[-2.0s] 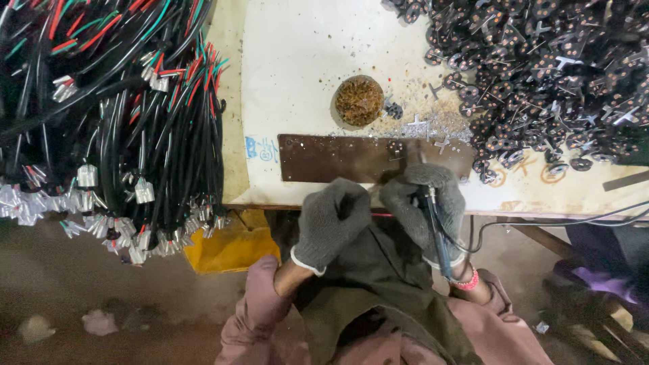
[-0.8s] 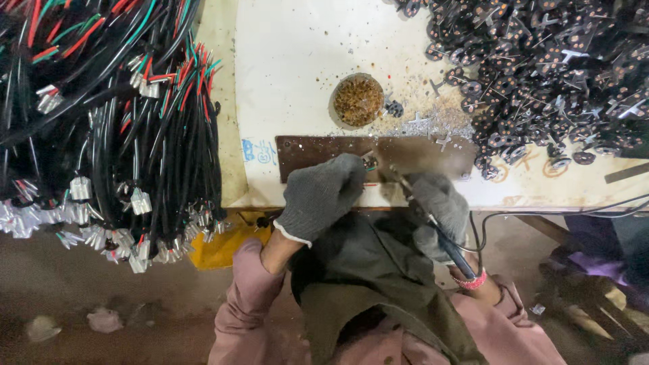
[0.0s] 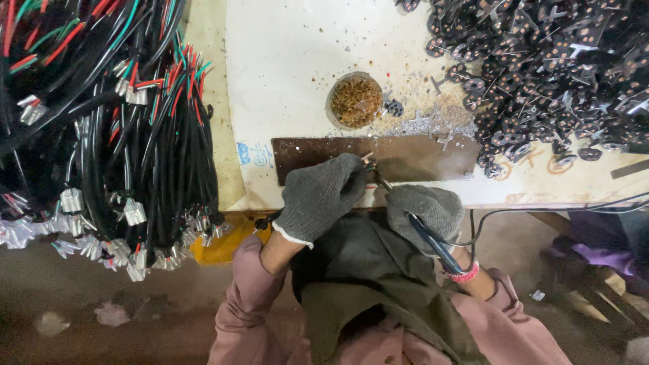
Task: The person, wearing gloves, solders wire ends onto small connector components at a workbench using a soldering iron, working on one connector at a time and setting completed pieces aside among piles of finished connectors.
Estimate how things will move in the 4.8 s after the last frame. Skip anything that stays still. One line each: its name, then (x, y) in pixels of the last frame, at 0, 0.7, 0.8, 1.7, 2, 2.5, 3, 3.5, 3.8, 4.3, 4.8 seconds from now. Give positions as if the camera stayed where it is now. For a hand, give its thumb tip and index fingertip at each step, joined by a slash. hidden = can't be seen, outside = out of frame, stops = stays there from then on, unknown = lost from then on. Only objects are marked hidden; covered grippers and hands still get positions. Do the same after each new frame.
blue-handled soldering iron: (420, 225) (422, 230) (420, 229) (422, 226) (420, 225) (434, 232) (449, 226) (446, 205) (423, 200) (418, 235) (436, 220)
black cable with red and green wires: (363, 182) (280, 224) (278, 224) (273, 225) (275, 223) (276, 226) (377, 203) (380, 202) (378, 203) (376, 204) (381, 196)
round black connector with metal T-pin: (369, 163) (369, 163) (369, 163) (369, 163) (369, 163) (369, 163) (375, 198) (379, 184) (379, 190) (378, 199) (367, 205)
left hand: (364, 177)/(358, 167) (371, 188)/(368, 177) (371, 189)/(366, 177) (367, 187)/(363, 178) (370, 186)/(366, 173) (371, 183)/(367, 178) (370, 189)/(362, 186) (373, 189)/(366, 183) (377, 194)/(362, 184) (368, 181)/(364, 183) (371, 205)/(368, 196)
right hand: (393, 207)/(397, 200) (394, 218)/(400, 208) (393, 217)/(398, 207) (393, 209)/(398, 197) (394, 207)/(399, 195) (408, 211)/(411, 202) (432, 214)/(426, 210) (422, 182)/(429, 171) (390, 190)/(403, 178) (390, 217)/(394, 203) (389, 199)/(417, 178)

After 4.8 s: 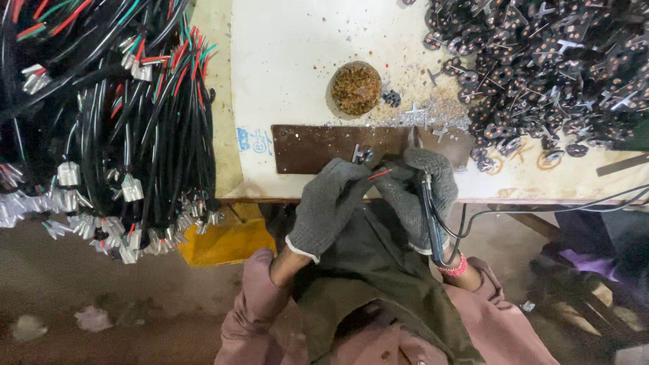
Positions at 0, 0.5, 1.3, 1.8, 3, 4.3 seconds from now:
blue-handled soldering iron: (429, 201) (427, 199) (448, 195) (438, 182) (409, 186) (419, 217)
black cable with red and green wires: (375, 175) (370, 171) (350, 150) (327, 89) (371, 159) (373, 157)
round black connector with metal T-pin: (363, 155) (370, 154) (338, 134) (320, 65) (378, 150) (374, 152)
left hand: (366, 183)/(363, 173) (365, 179)/(364, 169) (349, 158)/(343, 151) (332, 88)/(329, 83) (368, 168)/(366, 156) (371, 167)/(367, 156)
right hand: (383, 181)/(411, 159) (382, 182)/(398, 162) (412, 175)/(436, 162) (410, 159)/(429, 149) (381, 171)/(394, 153) (399, 208)/(403, 193)

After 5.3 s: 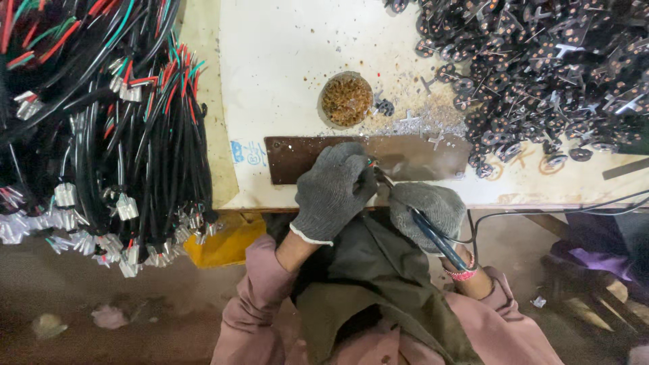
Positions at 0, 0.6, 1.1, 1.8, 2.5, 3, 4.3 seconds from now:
blue-handled soldering iron: (422, 220) (419, 221) (421, 218) (440, 213) (440, 157) (406, 190) (461, 236)
black cable with red and green wires: (369, 166) (370, 164) (371, 163) (350, 169) (329, 175) (328, 177) (370, 176)
round black connector with metal T-pin: (371, 162) (370, 160) (372, 161) (372, 162) (337, 167) (336, 166) (374, 173)
left hand: (371, 176)/(366, 162) (370, 181)/(366, 164) (372, 178)/(365, 164) (371, 172)/(366, 163) (331, 172)/(329, 170) (332, 171)/(329, 170) (369, 181)/(366, 174)
right hand: (397, 211)/(400, 200) (394, 209)/(399, 196) (394, 209)/(399, 195) (416, 200)/(425, 187) (422, 136)/(424, 123) (378, 165)/(389, 152) (439, 203)/(443, 193)

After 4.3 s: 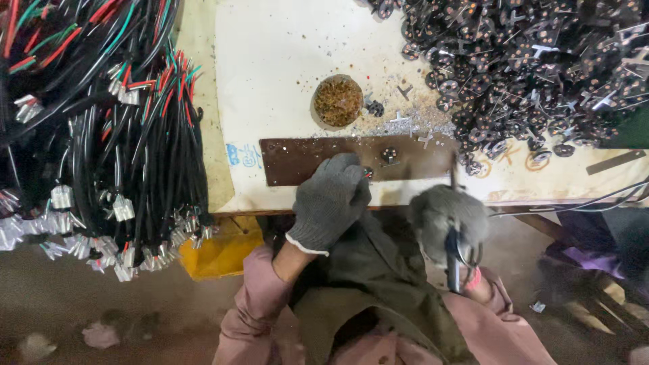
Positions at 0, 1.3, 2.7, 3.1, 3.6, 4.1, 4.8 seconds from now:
blue-handled soldering iron: (453, 231) (424, 176) (409, 203) (414, 216) (405, 219) (421, 207) (428, 188)
black cable with red and green wires: hidden hidden (356, 193) (359, 195) (347, 198) (364, 204) (323, 143)
left hand: (362, 182)/(359, 175) (208, 154)/(193, 140) (345, 207)/(347, 196) (349, 211)/(348, 195) (341, 205)/(342, 198) (359, 209)/(358, 202) (330, 138)/(323, 136)
right hand: (431, 200)/(434, 191) (400, 159)/(409, 144) (365, 201)/(383, 177) (365, 202)/(385, 188) (363, 215)/(380, 183) (380, 195)/(409, 173) (394, 171)/(412, 152)

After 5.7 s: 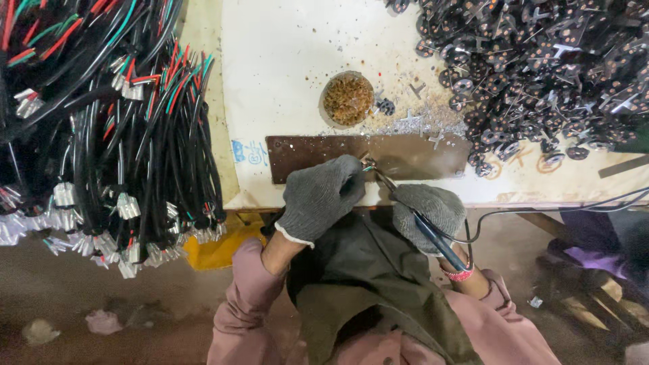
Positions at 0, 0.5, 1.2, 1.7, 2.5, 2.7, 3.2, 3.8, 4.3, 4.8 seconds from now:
blue-handled soldering iron: (422, 221) (417, 224) (420, 220) (422, 218) (503, 236) (444, 199) (396, 190) (403, 230) (421, 209) (424, 211)
black cable with red and green wires: (363, 172) (274, 220) (276, 219) (277, 219) (272, 221) (272, 221) (277, 221) (352, 180) (360, 181) (368, 181)
round black connector with metal T-pin: (368, 162) (368, 162) (368, 162) (368, 162) (359, 168) (355, 175) (359, 170) (364, 163) (356, 161) (368, 172)
left hand: (360, 180)/(356, 171) (369, 183)/(362, 171) (368, 185)/(363, 171) (370, 187)/(365, 170) (359, 181)/(353, 178) (353, 186)/(346, 183) (367, 190)/(355, 175) (361, 170)/(353, 174) (356, 199)/(356, 177) (362, 204)/(363, 193)
right hand: (398, 208)/(400, 200) (395, 207)/(399, 198) (398, 211)/(397, 195) (400, 206)/(397, 193) (459, 194)/(468, 183) (426, 196)/(430, 184) (395, 173)/(393, 156) (378, 208)/(378, 198) (382, 196)/(402, 171) (395, 202)/(398, 178)

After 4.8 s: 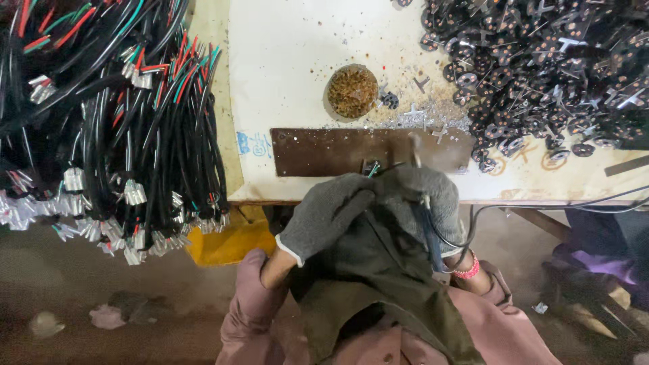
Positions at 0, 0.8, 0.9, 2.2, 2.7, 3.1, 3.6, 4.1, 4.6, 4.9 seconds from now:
blue-handled soldering iron: (427, 208) (438, 199) (437, 199) (413, 195) (408, 197) (411, 195) (432, 223) (423, 224) (426, 215) (425, 217)
black cable with red and green wires: (371, 176) (374, 180) (374, 178) (379, 190) (373, 170) (371, 168) stops
round black connector with metal T-pin: (371, 167) (358, 156) (357, 156) (377, 165) (375, 160) (378, 158) (375, 163) stops
left hand: (365, 199)/(366, 188) (371, 189)/(371, 181) (368, 187)/(371, 180) (370, 193)/(367, 182) (367, 182)/(365, 169) (366, 176)/(367, 164) (370, 174)/(365, 165) (372, 179)/(369, 170) stops
right hand: (398, 198)/(401, 175) (390, 182)/(410, 165) (388, 182)/(406, 166) (386, 185)/(391, 162) (377, 182)/(387, 161) (378, 179)/(388, 159) (404, 196)/(409, 182) (402, 213)/(405, 201) (398, 204)/(402, 192) (396, 204)/(400, 193)

